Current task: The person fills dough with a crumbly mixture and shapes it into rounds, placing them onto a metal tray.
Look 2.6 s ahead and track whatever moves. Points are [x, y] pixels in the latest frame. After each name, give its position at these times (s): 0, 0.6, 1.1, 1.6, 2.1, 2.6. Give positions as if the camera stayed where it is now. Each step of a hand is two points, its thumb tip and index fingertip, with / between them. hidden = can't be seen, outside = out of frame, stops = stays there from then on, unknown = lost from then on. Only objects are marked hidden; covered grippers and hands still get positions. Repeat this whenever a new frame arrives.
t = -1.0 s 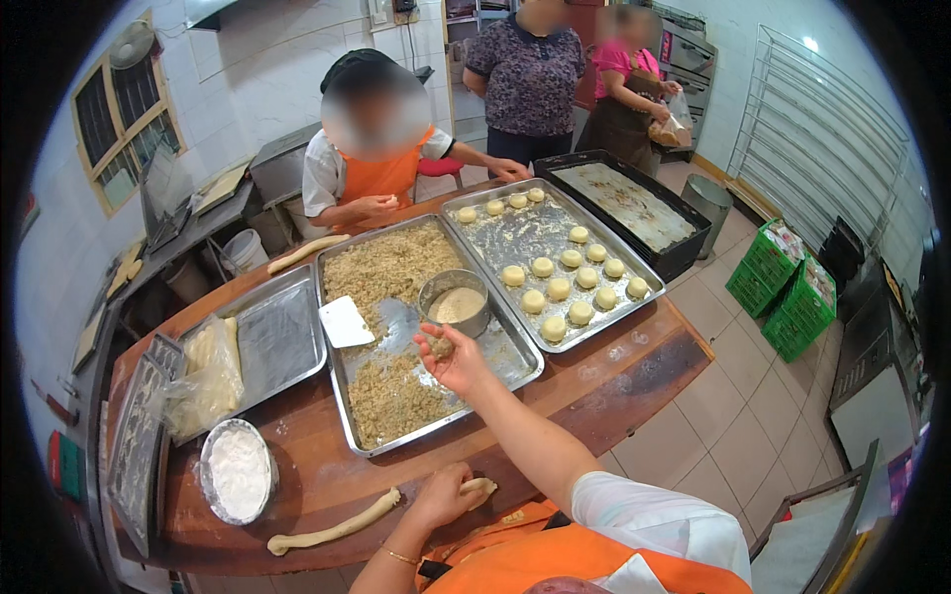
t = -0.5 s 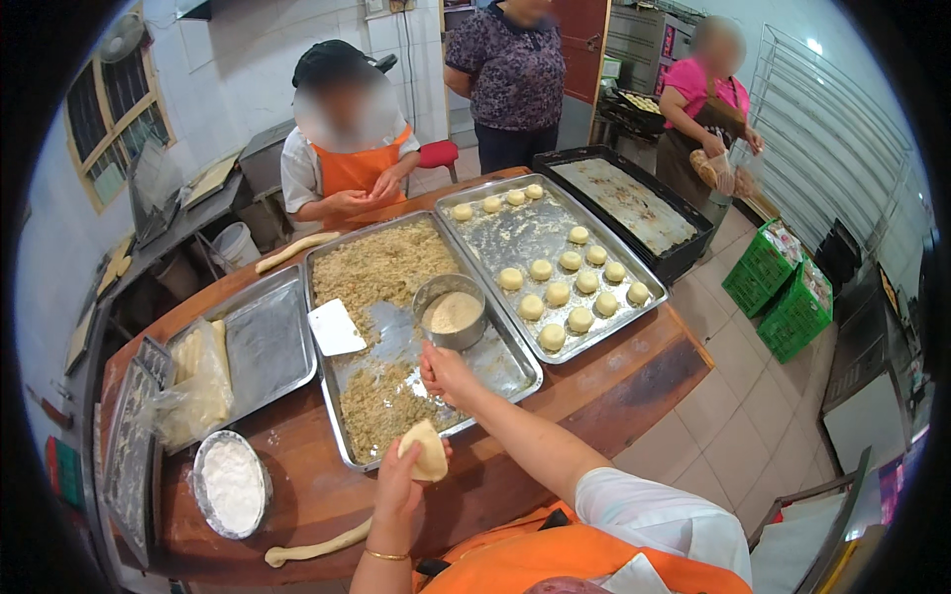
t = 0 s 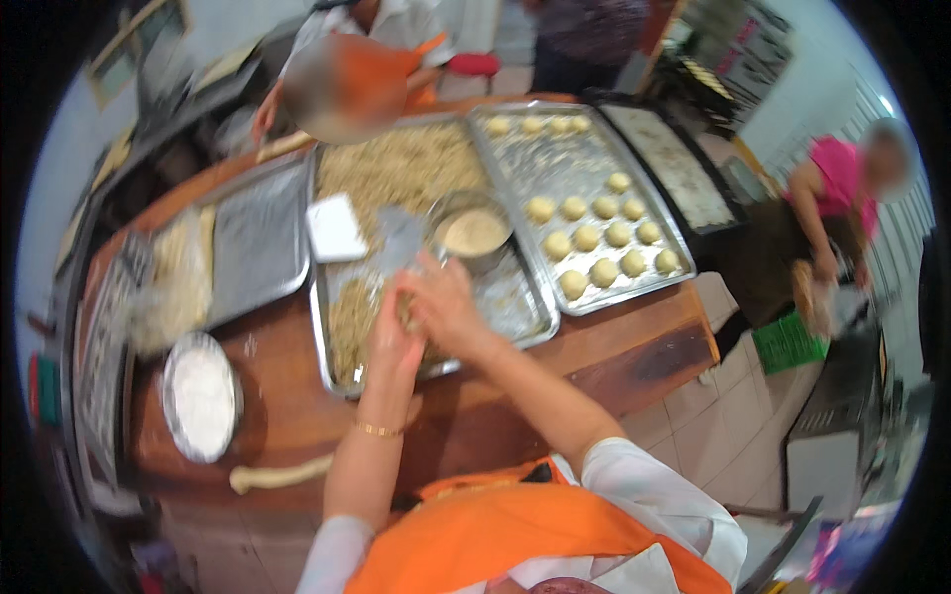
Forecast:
ball of crumbly filling: [407, 310] hidden hidden [411, 318] [429, 305] [417, 304]
right hand: [413, 308]/[402, 285] [416, 311]/[413, 293] [417, 310]/[411, 292] [413, 317]/[403, 289] [427, 276]/[413, 253] [411, 305]/[399, 255]

